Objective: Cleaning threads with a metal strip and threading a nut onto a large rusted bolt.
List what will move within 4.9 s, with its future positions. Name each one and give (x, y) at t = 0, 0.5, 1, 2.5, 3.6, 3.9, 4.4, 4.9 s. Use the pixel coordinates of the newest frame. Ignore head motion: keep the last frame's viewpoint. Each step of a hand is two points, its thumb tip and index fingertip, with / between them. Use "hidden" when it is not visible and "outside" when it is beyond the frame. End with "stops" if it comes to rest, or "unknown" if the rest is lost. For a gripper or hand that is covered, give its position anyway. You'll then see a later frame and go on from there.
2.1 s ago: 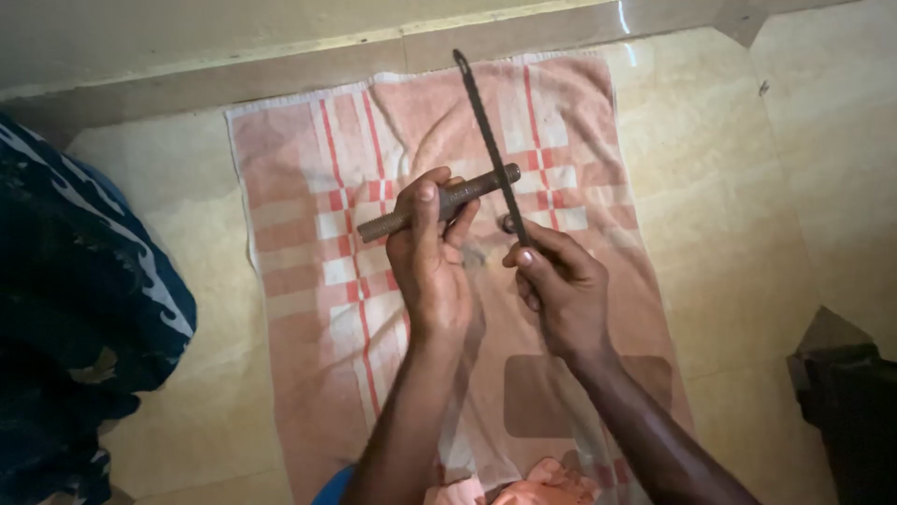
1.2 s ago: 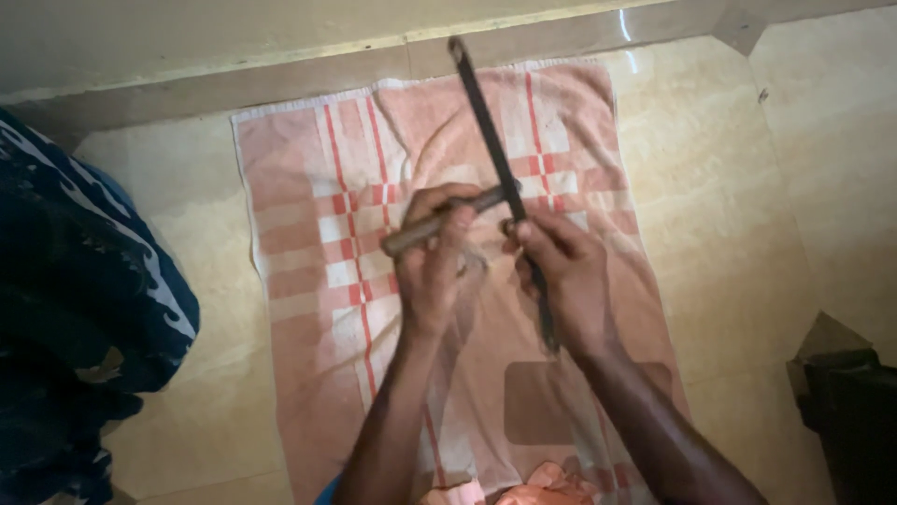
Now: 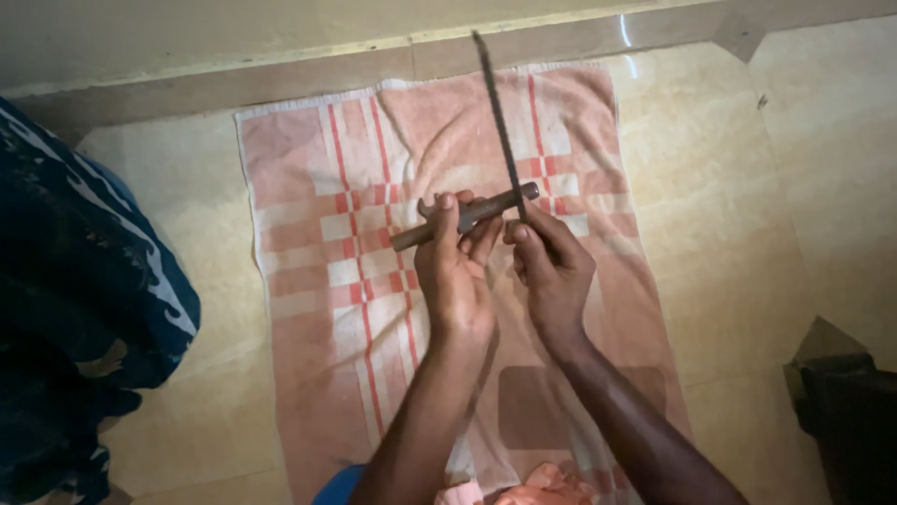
large rusty threaded bolt with nut: (465, 216) (449, 211) (438, 199) (458, 211) (441, 203) (444, 201) (461, 206) (450, 206)
dark metal hacksaw blade strip: (516, 185) (507, 213) (505, 214) (515, 192) (522, 219) (524, 199) (520, 178) (515, 203)
left hand: (443, 203)/(462, 197) (430, 202)/(443, 194) (424, 187)/(437, 176) (445, 204)/(457, 186) (416, 197)/(432, 183) (423, 193)/(440, 181) (445, 196)/(457, 185) (448, 200)/(452, 183)
right hand: (521, 230)/(520, 204) (516, 252)/(515, 228) (513, 258)/(514, 229) (534, 244)/(520, 215) (536, 258)/(520, 231) (541, 247)/(525, 219) (533, 224)/(523, 195) (529, 234)/(509, 223)

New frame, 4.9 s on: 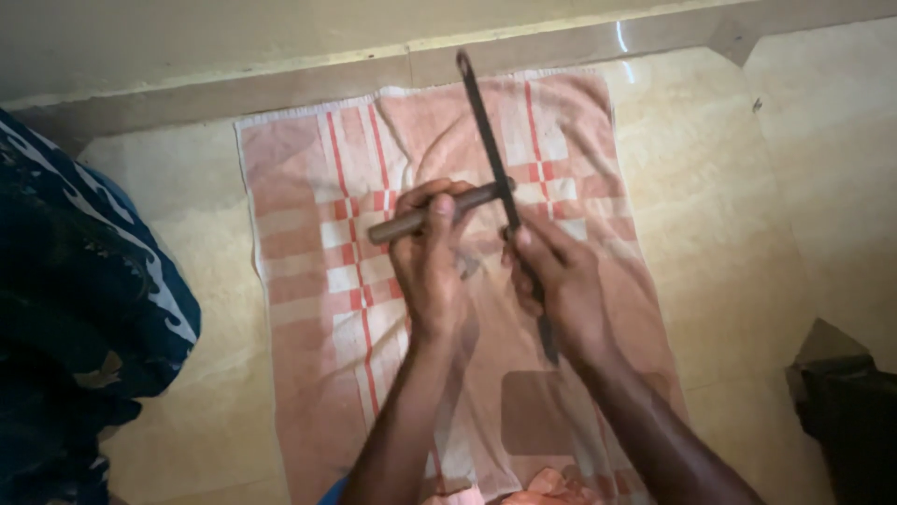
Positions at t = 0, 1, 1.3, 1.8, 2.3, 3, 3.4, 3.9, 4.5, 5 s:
large rusty threaded bolt with nut: (443, 209) (428, 200) (449, 207) (454, 212) (450, 208) (467, 216) (459, 206) (466, 208) (458, 214) (465, 211)
dark metal hacksaw blade strip: (509, 205) (511, 238) (543, 188) (534, 186) (511, 207) (517, 181) (504, 221) (488, 205) (500, 242) (492, 229)
left hand: (441, 203)/(445, 185) (401, 194)/(420, 179) (420, 200)/(438, 185) (433, 210)/(451, 189) (426, 203)/(445, 187) (450, 212)/(463, 195) (436, 203)/(451, 186) (446, 208)/(460, 196) (434, 206)/(453, 208) (440, 203)/(462, 206)
right hand: (522, 236)/(503, 225) (522, 271)/(513, 243) (553, 250)/(540, 215) (545, 246)/(536, 208) (525, 259)/(510, 230) (530, 233)/(522, 200) (520, 273)/(513, 235) (505, 251)/(496, 218) (517, 283)/(510, 255) (508, 271)/(501, 236)

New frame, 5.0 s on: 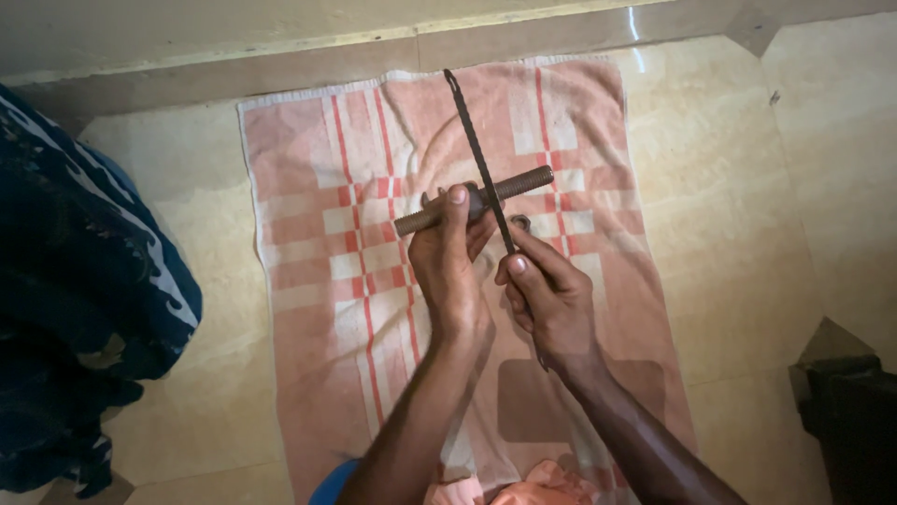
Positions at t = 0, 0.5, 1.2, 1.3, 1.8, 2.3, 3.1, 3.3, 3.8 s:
large rusty threaded bolt with nut: (475, 201) (481, 205) (475, 207) (478, 204) (462, 205) (482, 225) (485, 211) stops
dark metal hacksaw blade strip: (502, 220) (501, 213) (496, 216) (488, 197) (487, 230) (493, 228) (546, 175) (547, 170) (516, 188)
left hand: (450, 192)/(472, 196) (463, 205)/(477, 205) (453, 203)/(468, 203) (452, 199)/(477, 207) (437, 198)/(456, 215) (455, 218)/(469, 220) (449, 219)/(476, 202) (451, 219)/(477, 209) (453, 213)/(470, 201)
right hand: (517, 264)/(510, 227) (512, 251)/(508, 220) (507, 251)/(500, 221) (499, 237)/(494, 202) (500, 272)/(497, 235) (503, 265)/(499, 235) (553, 236)/(535, 212) (555, 228)/(545, 194) (532, 251)/(520, 219)

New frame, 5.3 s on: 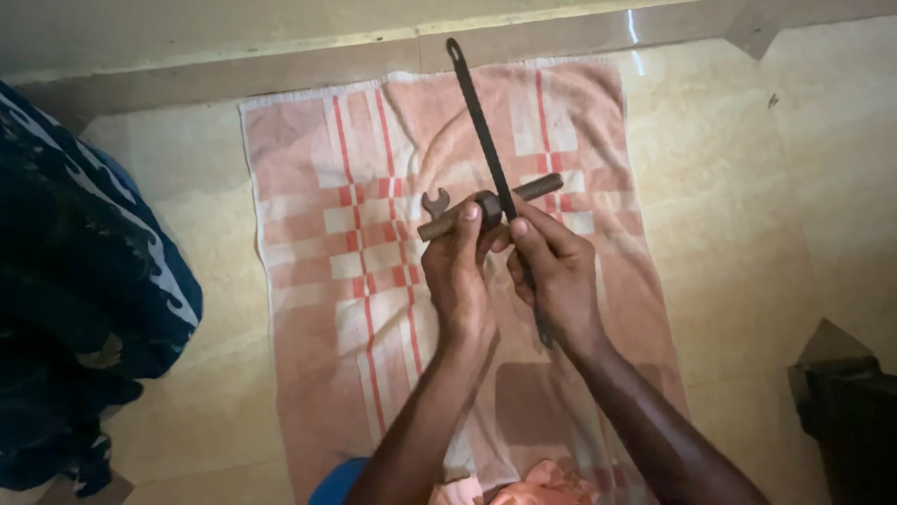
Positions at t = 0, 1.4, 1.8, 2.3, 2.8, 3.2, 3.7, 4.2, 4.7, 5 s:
large rusty threaded bolt with nut: (492, 206) (489, 200) (493, 201) (478, 203) (473, 202) (471, 200) (482, 200) (493, 213) (460, 194) (492, 207)
dark metal hacksaw blade strip: (503, 194) (515, 196) (508, 206) (497, 219) (493, 239) (497, 238) (486, 208) (494, 209) (493, 238) (504, 206)
left hand: (464, 210)/(481, 201) (459, 203)/(474, 185) (465, 206)/(476, 188) (450, 208)/(464, 195) (442, 209)/(456, 209) (440, 202)/(453, 208) (447, 204)/(464, 210) (461, 215)/(476, 215) (434, 200)/(455, 197) (468, 212)/(482, 200)
right hand: (519, 225)/(505, 195) (533, 251)/(517, 219) (525, 252)/(515, 217) (514, 262)/(506, 230) (508, 282)/(505, 248) (513, 278)/(507, 249) (503, 255)/(502, 219) (512, 255)/(507, 220) (507, 270)/(496, 249) (520, 238)/(507, 208)

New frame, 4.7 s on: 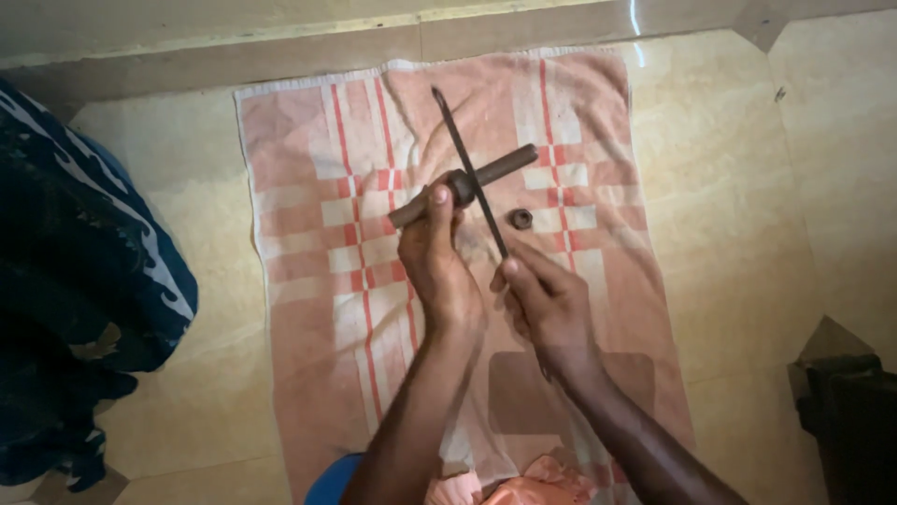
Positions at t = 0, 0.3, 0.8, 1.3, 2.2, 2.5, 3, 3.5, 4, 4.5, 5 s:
large rusty threaded bolt with nut: (462, 187) (495, 200) (482, 196) (485, 196) (451, 171) (485, 188) (500, 203) (502, 204) (498, 208) stops
dark metal hacksaw blade strip: (495, 231) (509, 198) (511, 225) (503, 206) (534, 255) (586, 185) (597, 154) (604, 156) (596, 163) stops
left hand: (436, 193)/(457, 190) (470, 206)/(484, 193) (463, 201)/(467, 183) (458, 200)/(479, 195) (410, 179)/(432, 176) (445, 191)/(463, 189) (468, 202)/(486, 192) (473, 205)/(483, 181) (468, 217)/(475, 174) (465, 224)/(469, 176) (466, 227)/(469, 185)
right hand: (509, 265)/(498, 243) (523, 232)/(510, 201) (524, 253)/(512, 225) (517, 247)/(510, 218) (551, 276)/(544, 249) (591, 231)/(564, 204) (569, 200)/(562, 168) (571, 206)/(565, 169) (567, 214)/(563, 170) stops

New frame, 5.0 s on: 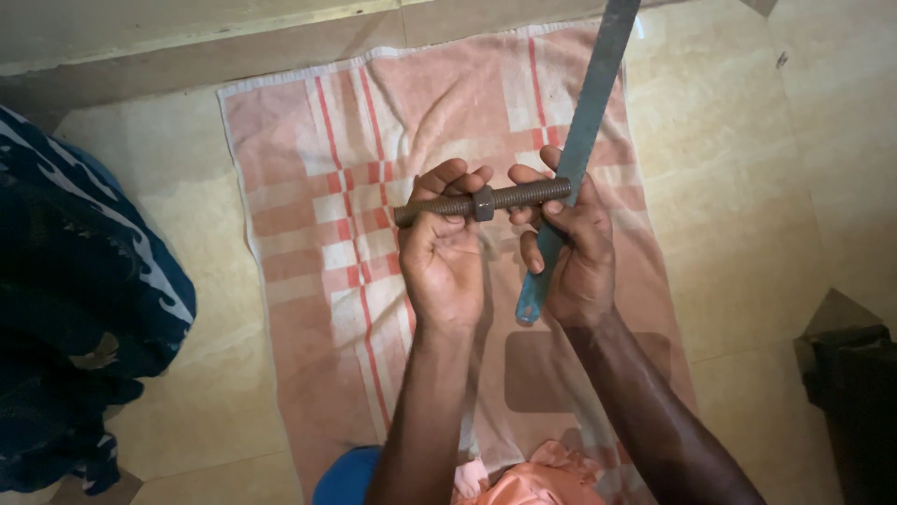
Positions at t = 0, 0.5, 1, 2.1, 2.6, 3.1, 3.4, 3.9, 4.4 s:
large rusty threaded bolt with nut: (484, 202) (484, 191) (478, 192) (453, 194) (458, 196) (459, 201) (457, 199) (474, 203) (497, 200)
dark metal hacksaw blade strip: (577, 146) (574, 149) (566, 157) (534, 161) (472, 215) stops
left hand: (451, 217)/(452, 173) (453, 225)/(454, 153) (464, 221)/(455, 159) (451, 216)/(424, 168) (453, 217)/(430, 170) (455, 221)/(426, 170) (452, 218)/(423, 168) (427, 211)/(439, 174) (447, 212)/(447, 211)
right hand: (555, 205)/(550, 149) (555, 188)/(547, 155) (557, 178)/(545, 193) (547, 174)/(522, 194) (512, 203)/(508, 188) (527, 194)/(519, 199) (521, 188)/(523, 167) (551, 176)/(542, 188) (494, 216)/(497, 179)

